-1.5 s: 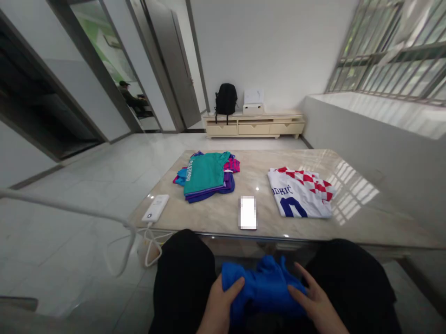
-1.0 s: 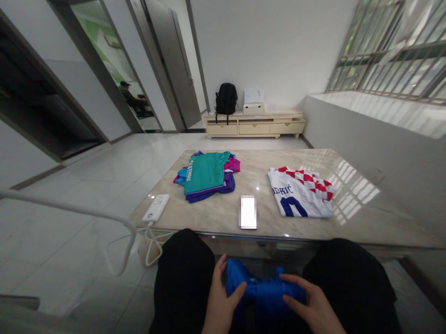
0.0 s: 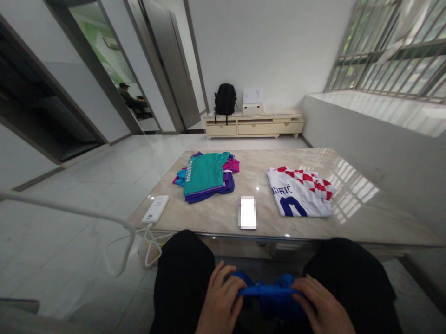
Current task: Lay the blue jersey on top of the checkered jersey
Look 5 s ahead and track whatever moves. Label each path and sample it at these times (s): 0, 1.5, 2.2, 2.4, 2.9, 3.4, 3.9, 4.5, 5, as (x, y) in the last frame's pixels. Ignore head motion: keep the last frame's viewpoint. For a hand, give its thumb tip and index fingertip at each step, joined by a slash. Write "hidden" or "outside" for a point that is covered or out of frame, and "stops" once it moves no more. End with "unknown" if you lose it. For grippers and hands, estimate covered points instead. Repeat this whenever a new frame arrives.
blue jersey: (268, 295) (292, 189) stops
left hand: (235, 296)/(246, 292) (227, 188)/(226, 185) (218, 189)/(217, 185) (219, 187)/(217, 183) (220, 187)/(221, 185) (221, 186)/(219, 181) (215, 185)/(213, 180) (215, 185)/(213, 183) (215, 184)/(212, 186)
right hand: (294, 298)/(288, 294) (301, 206)/(300, 209) (256, 210)/(251, 210) (256, 210)/(252, 209) (256, 212)/(252, 210) stops

